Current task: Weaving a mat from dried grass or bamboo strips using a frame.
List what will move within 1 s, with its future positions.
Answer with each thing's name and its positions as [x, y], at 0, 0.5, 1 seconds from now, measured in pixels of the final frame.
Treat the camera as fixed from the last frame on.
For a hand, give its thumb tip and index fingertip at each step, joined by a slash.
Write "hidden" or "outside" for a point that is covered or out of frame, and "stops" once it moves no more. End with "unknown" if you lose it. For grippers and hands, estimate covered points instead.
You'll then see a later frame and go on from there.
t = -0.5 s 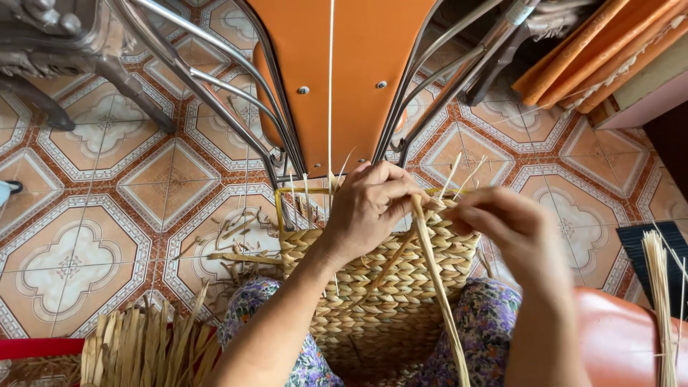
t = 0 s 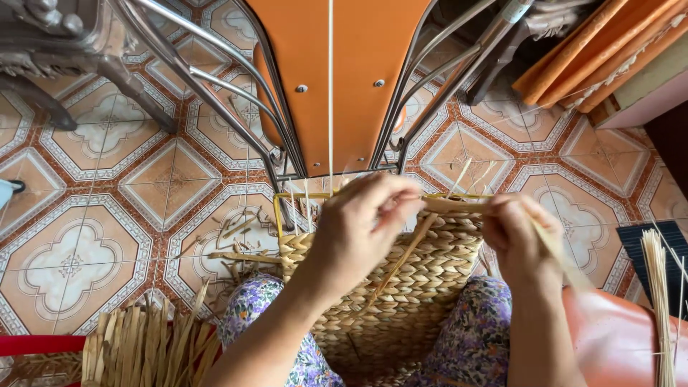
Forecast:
long dried grass strip: [516, 215] [540, 208] [539, 213]
left hand: [438, 233]/[442, 210] [410, 232]/[427, 218] [403, 227]/[414, 211]
right hand: [494, 206]/[479, 209] [562, 194]/[531, 207] [547, 207]/[527, 213]

